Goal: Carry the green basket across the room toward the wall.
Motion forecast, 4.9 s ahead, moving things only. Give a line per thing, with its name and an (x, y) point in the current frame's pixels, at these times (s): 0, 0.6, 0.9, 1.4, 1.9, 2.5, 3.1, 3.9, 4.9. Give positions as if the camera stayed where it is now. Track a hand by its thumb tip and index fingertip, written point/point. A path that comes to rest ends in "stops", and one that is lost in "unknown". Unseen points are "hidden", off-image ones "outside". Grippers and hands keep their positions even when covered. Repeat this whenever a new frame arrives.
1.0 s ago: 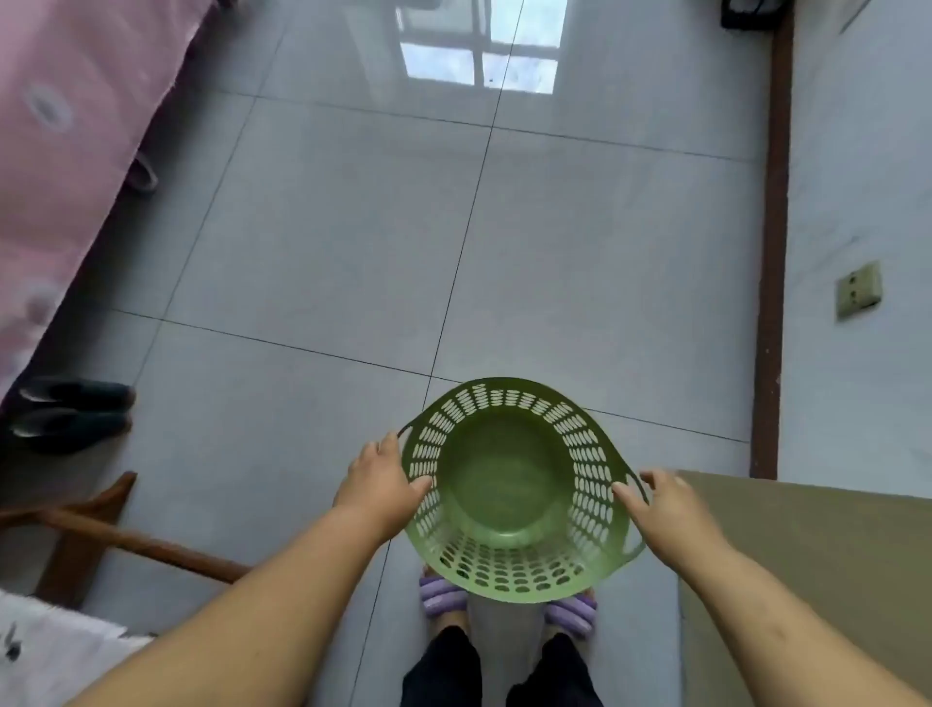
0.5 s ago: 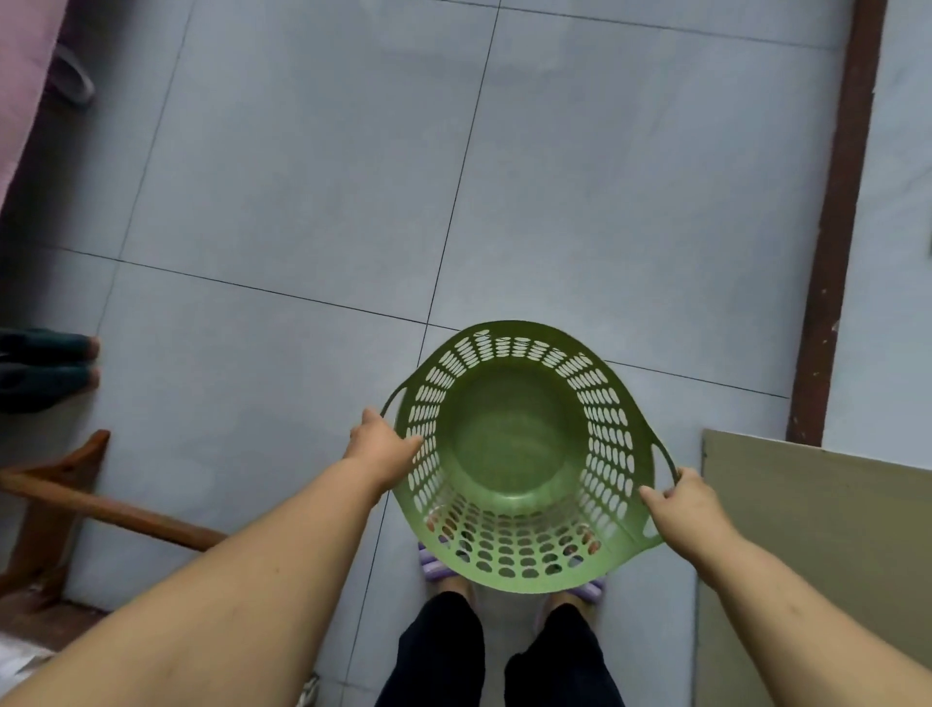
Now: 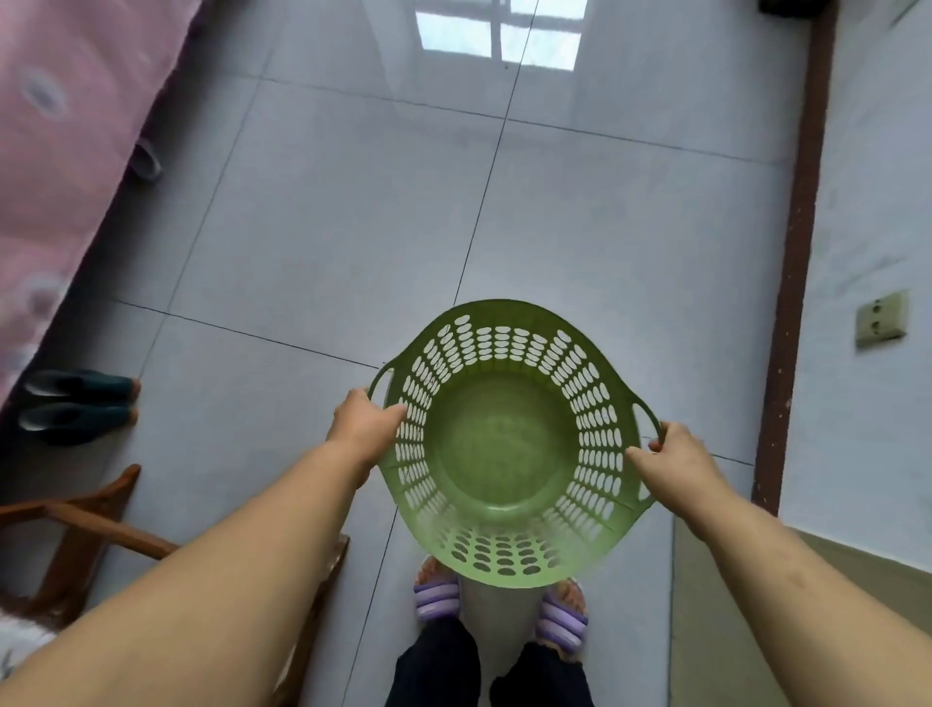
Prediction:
green plastic laundry basket: (508, 443) (447, 126) outside outside outside outside outside outside outside
left hand: (402, 405)/(391, 407) (286, 57)/(288, 80) outside outside outside outside outside outside outside
right hand: (628, 448)/(645, 441) (614, 48)/(629, 68) outside outside outside outside outside outside outside

